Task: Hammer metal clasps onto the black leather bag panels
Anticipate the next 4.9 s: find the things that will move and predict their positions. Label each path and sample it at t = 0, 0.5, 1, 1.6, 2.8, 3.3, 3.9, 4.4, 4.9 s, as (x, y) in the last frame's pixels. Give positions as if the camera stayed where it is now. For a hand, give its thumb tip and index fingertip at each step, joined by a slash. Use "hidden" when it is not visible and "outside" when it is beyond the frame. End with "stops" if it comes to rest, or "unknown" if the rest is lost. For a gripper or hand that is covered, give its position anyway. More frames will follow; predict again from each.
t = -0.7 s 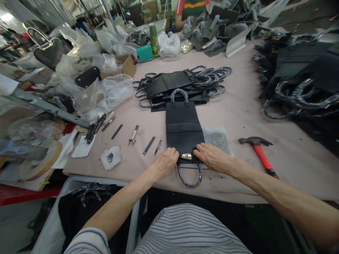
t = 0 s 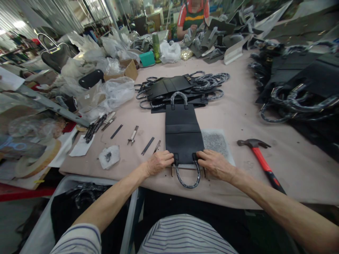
red and black claw hammer: (264, 164) (264, 164) (264, 164) (264, 164) (264, 164) (264, 164) (264, 164) (263, 162) (256, 168)
flat dark steel chisel: (148, 146) (148, 146) (148, 146) (150, 143) (175, 148) (178, 149) (182, 149) (185, 151) (181, 152)
left hand: (170, 160)/(173, 163) (157, 149)/(161, 145) (158, 149)/(156, 149) (148, 151)/(147, 151) (179, 154)/(178, 152) (180, 154)/(181, 152) (182, 154)/(184, 153) stops
right hand: (203, 162)/(202, 166) (197, 157)/(194, 153) (193, 161)/(191, 155) (192, 164)/(188, 158) (194, 163)/(190, 160) (194, 164)/(190, 160) (195, 164)/(191, 160) (255, 165)/(260, 160) (249, 160)/(250, 168)

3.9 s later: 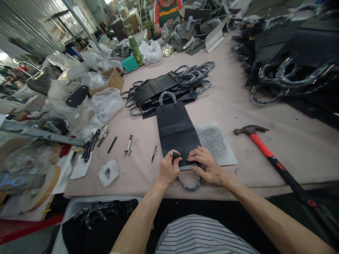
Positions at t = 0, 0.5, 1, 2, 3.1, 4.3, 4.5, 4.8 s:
red and black claw hammer: (266, 153) (263, 150) (255, 160) (208, 164) (250, 155) stops
flat dark steel chisel: (175, 155) (175, 161) (165, 166) (167, 164) (169, 150) (176, 145) (177, 146) (179, 147)
right hand: (193, 167)/(188, 163) (256, 154)/(260, 148) (246, 153)/(249, 161) (212, 168)/(223, 175) (190, 159)/(187, 150) stops

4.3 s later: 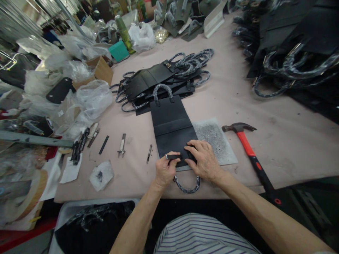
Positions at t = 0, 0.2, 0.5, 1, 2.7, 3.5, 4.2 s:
red and black claw hammer: (250, 153) (250, 153) (250, 153) (250, 153) (250, 158) (230, 174) (244, 153)
flat dark steel chisel: (173, 157) (173, 158) (173, 158) (176, 158) (179, 155) stops
right hand: (187, 159)/(185, 149) (187, 159)/(185, 149) (187, 159)/(185, 149) (187, 158)/(185, 149) (240, 158)/(245, 160) (235, 184)/(251, 189) (242, 153)/(244, 164)

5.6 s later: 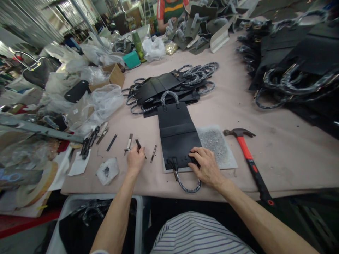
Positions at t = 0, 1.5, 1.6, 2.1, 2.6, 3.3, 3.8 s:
red and black claw hammer: (249, 157) (249, 157) (249, 157) (249, 157) (249, 157) (251, 158) (240, 159)
thin round hole punch: (154, 153) (176, 152) (176, 152) (177, 153) (180, 155) (183, 156) (183, 156)
left hand: (142, 149)/(142, 149) (179, 152)/(179, 153) (178, 152)/(179, 153) (178, 153)/(179, 154) (180, 155)/(182, 156) (183, 158)/(186, 159) (183, 158)/(186, 159)
right hand: (191, 163)/(189, 157) (190, 162)/(189, 156) (190, 162)/(189, 156) (190, 163)/(189, 156) (204, 162)/(203, 154) (241, 153)/(245, 159) (227, 173)/(237, 178)

